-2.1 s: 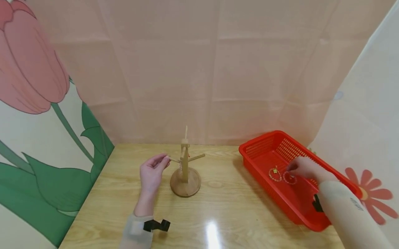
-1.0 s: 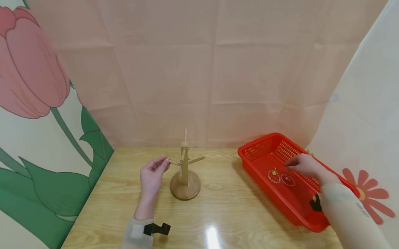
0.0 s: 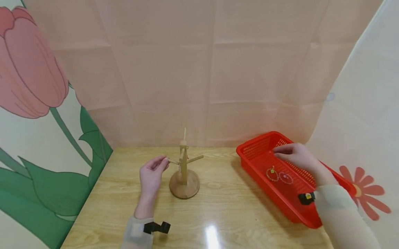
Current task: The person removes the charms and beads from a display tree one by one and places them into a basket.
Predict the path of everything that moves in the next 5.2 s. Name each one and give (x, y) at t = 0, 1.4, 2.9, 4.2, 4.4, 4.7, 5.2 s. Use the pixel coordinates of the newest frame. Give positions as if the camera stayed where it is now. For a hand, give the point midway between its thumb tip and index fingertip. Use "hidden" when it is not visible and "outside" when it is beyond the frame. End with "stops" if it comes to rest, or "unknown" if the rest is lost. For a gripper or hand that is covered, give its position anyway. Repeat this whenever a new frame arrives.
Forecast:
right hand: (281, 153) (247, 154) (213, 155) (199, 150) (198, 148) (196, 148) (194, 149)

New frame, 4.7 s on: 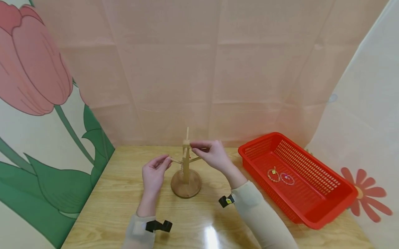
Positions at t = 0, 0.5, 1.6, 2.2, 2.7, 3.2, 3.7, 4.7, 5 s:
red charm keyring: (190, 155) (190, 154) (190, 151) (190, 145) (190, 144) (189, 143) (190, 142) (189, 137) (189, 136)
right hand: (198, 148) (197, 149) (198, 146) (198, 141) (197, 139) (198, 139) (197, 138) (197, 133) (197, 132)

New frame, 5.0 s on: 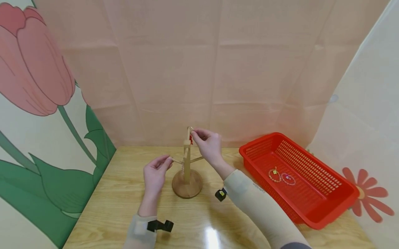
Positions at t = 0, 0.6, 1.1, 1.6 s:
red charm keyring: (191, 136) (192, 136) (195, 136) (202, 136)
right hand: (199, 132) (201, 131) (204, 132) (212, 132)

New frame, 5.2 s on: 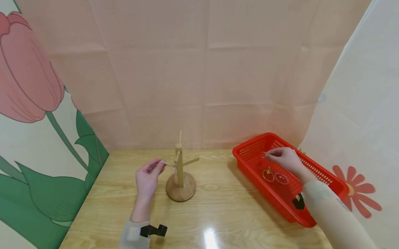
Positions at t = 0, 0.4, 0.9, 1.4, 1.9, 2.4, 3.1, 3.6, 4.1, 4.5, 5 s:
wooden display tree: (180, 174) (180, 174) (180, 174) (180, 174) (180, 174) (180, 174) (180, 174) (181, 173) (183, 170) (185, 170) (188, 171)
left hand: (170, 161) (169, 161) (169, 161) (169, 161) (170, 161) (169, 161) (169, 162) (171, 162) (175, 165) (179, 168) (187, 173)
right hand: (273, 156) (268, 163) (270, 161) (273, 158) (276, 155) (273, 153) (272, 149) (255, 147) (237, 154) (228, 159) (217, 162)

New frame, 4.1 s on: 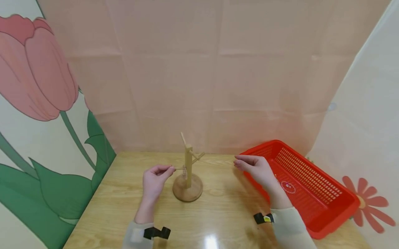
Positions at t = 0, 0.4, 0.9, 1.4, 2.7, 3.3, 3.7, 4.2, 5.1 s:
pale bead bracelet with clear charm: (185, 172) (185, 172) (185, 172) (185, 172) (185, 172) (185, 172) (185, 172) (198, 175) (197, 175)
left hand: (180, 168) (184, 171) (192, 177) (200, 179) (192, 169) (183, 155) (185, 148) stops
right hand: (243, 160) (234, 166) (223, 168) (222, 169) (221, 171) (215, 172) (210, 173) (207, 174) (207, 173)

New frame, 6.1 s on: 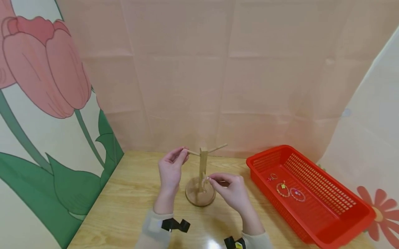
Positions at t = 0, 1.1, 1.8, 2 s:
pale bead bracelet with clear charm: (206, 183) (212, 181) (231, 172) (238, 171)
right hand: (216, 180) (222, 176) (240, 170) (248, 168)

